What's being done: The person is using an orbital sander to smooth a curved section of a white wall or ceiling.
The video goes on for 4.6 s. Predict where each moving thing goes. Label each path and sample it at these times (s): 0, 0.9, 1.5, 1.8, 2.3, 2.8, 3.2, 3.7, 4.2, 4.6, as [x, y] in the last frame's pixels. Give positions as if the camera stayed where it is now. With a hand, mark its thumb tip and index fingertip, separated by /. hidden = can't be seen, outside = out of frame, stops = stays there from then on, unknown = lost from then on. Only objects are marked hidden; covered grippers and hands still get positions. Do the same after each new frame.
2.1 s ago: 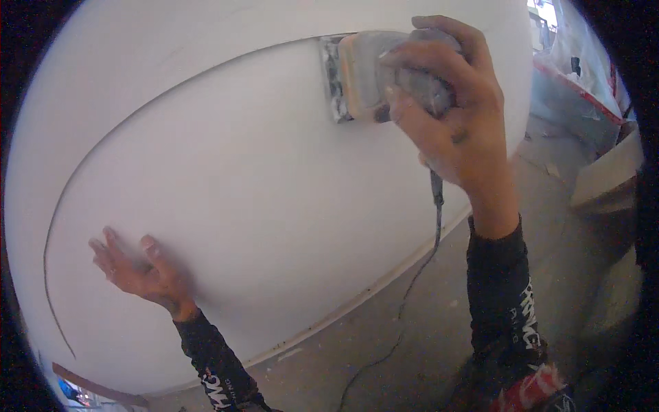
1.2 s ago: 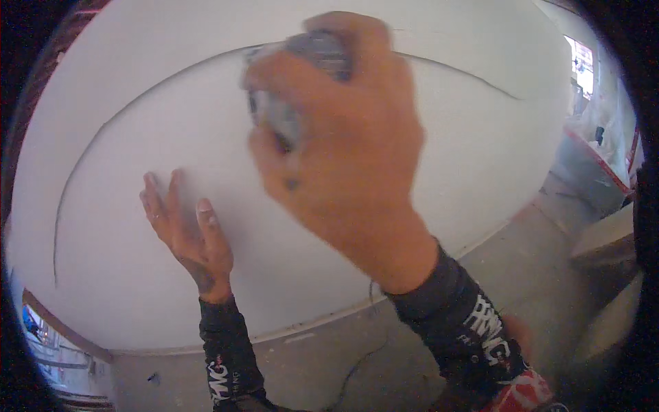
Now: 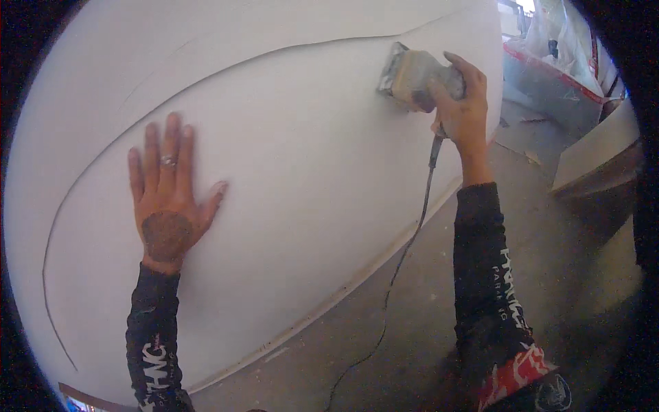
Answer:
orange and gray orbital sander: [417, 79] [452, 99] [455, 170] [473, 144] [448, 182] [496, 132] [501, 126] [455, 148] [507, 140] [479, 168]
left hand: [212, 179]/[186, 122] [321, 141]/[302, 92] [292, 208]/[245, 193] [285, 227]/[237, 222] [290, 221]/[250, 210] [286, 236]/[249, 223] [283, 231]/[246, 217] [317, 192]/[287, 170] [334, 231]/[301, 215] [324, 245]/[291, 232]
right hand: [432, 83]/[444, 57] [451, 114]/[470, 84] [446, 203]/[457, 183] [470, 164]/[489, 140] [442, 213]/[452, 198] [513, 130]/[522, 122] [522, 122]/[520, 117] [445, 176]/[456, 159] [532, 137]/[530, 128] [502, 170]/[507, 159]

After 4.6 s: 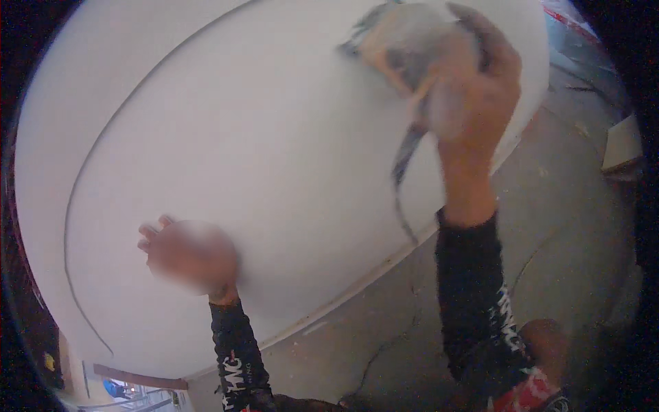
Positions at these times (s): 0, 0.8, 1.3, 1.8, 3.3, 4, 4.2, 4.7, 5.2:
orange and gray orbital sander: [407, 49] [412, 39] [360, 158] [357, 175] [421, 218] [372, 258] [400, 222] [466, 187] [344, 312]
left hand: [209, 224]/[159, 215] [194, 243]/[153, 236] [191, 240]/[153, 229] [209, 226]/[170, 213] [251, 198]/[190, 194] [277, 232]/[250, 216] [264, 235]/[234, 221] [257, 288]/[229, 282] [259, 317]/[237, 313]
right hand: [455, 39]/[463, 21] [456, 13]/[459, 7] [371, 179]/[400, 156] [350, 207]/[367, 179] [419, 252]/[436, 233] [375, 294]/[377, 284] [409, 247]/[421, 231] [493, 189]/[500, 176] [333, 325]/[345, 318]

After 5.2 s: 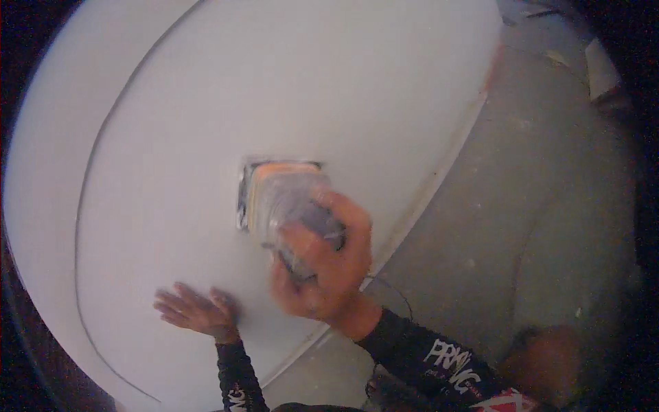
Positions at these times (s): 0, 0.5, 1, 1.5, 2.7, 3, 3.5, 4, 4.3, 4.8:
orange and gray orbital sander: [287, 206] [405, 140] [270, 275] [443, 163] [495, 76] [419, 209] [490, 90] [479, 139] [381, 281] [503, 147]
left hand: [208, 288]/[170, 281] [249, 333]/[220, 326] [182, 315]/[146, 301] unknown
right hand: [282, 248]/[287, 214] [463, 120]/[478, 100] [265, 328]/[253, 316] [465, 178]/[488, 154] [533, 67]/[529, 61] [422, 237]/[462, 200] [530, 86]/[534, 73] [510, 134]/[526, 116] [365, 313]/[387, 301] [524, 152]/[553, 133]

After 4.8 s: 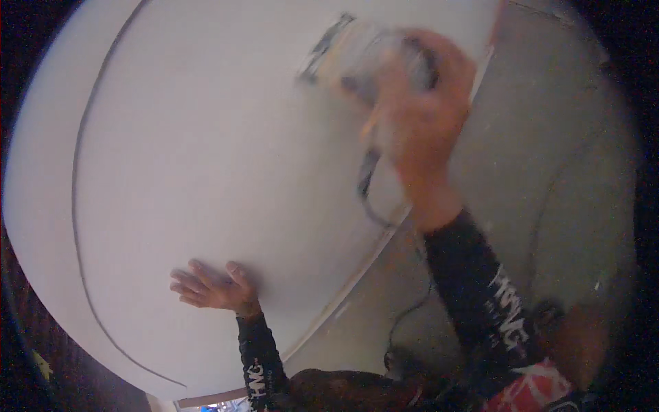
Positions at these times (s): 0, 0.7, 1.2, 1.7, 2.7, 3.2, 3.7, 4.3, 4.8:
orange and gray orbital sander: [362, 62] [293, 207] [363, 17] [376, 124] [361, 111] [376, 138] [298, 275] [356, 191] [292, 279]
right hand: [389, 59]/[408, 33] [297, 257]/[286, 249] [401, 20]/outside [397, 131]/[419, 109] [385, 108]/[406, 86] [385, 144]/[407, 119] [307, 302]/[311, 281] [364, 202]/[391, 178] [299, 304]/[292, 299]

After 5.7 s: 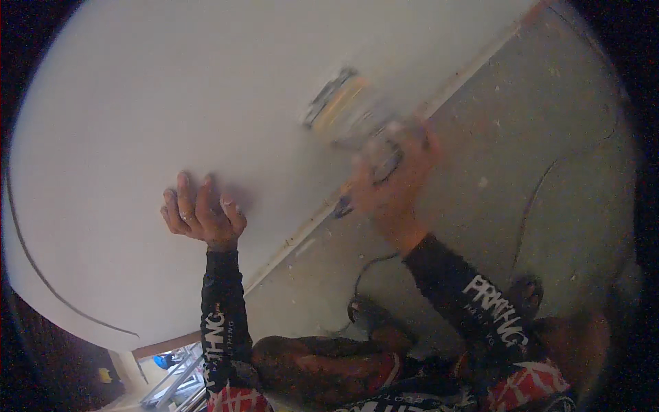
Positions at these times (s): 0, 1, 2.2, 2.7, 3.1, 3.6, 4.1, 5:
orange and gray orbital sander: [352, 118] [445, 58] [370, 151] [449, 37] [449, 46] [342, 163] [406, 118] [437, 108]
left hand: [223, 194]/[204, 175] [207, 208]/[192, 199] [219, 217]/[198, 207] [202, 214]/[186, 208] [208, 218]/[190, 209] [211, 208]/[191, 196] [211, 196]/[187, 187] [206, 213]/[183, 204]
right hand: [359, 156]/[394, 126] [450, 67]/[500, 53] [368, 185]/[401, 152] [474, 43]/[495, 34] [460, 50]/[480, 41] [342, 204]/[369, 171] [411, 148]/[447, 123] [442, 128]/[470, 109]

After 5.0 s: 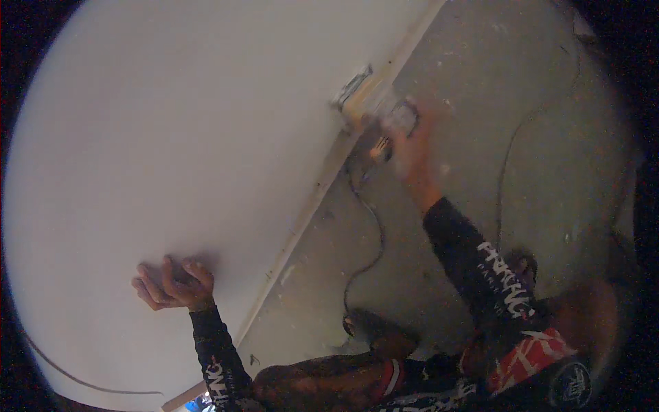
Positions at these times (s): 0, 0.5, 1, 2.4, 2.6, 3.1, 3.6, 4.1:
orange and gray orbital sander: [373, 105] [338, 196] [396, 99] [381, 63] [353, 121] [378, 47] [307, 160] [362, 44]
left hand: [181, 258]/[160, 255] [185, 230]/[161, 219] [197, 281]/[174, 281] [178, 313]/[158, 313] [178, 312]/[160, 312] [177, 306]/[160, 304] [178, 304]/[155, 303] [180, 320]/[158, 322]
right hand: [381, 123]/[407, 97] [341, 236]/[365, 192] [407, 122]/[432, 91] [393, 73]/[413, 49] [362, 144]/[386, 111] [388, 52]/[413, 30] [323, 182]/[345, 144] [377, 40]/[398, 26]

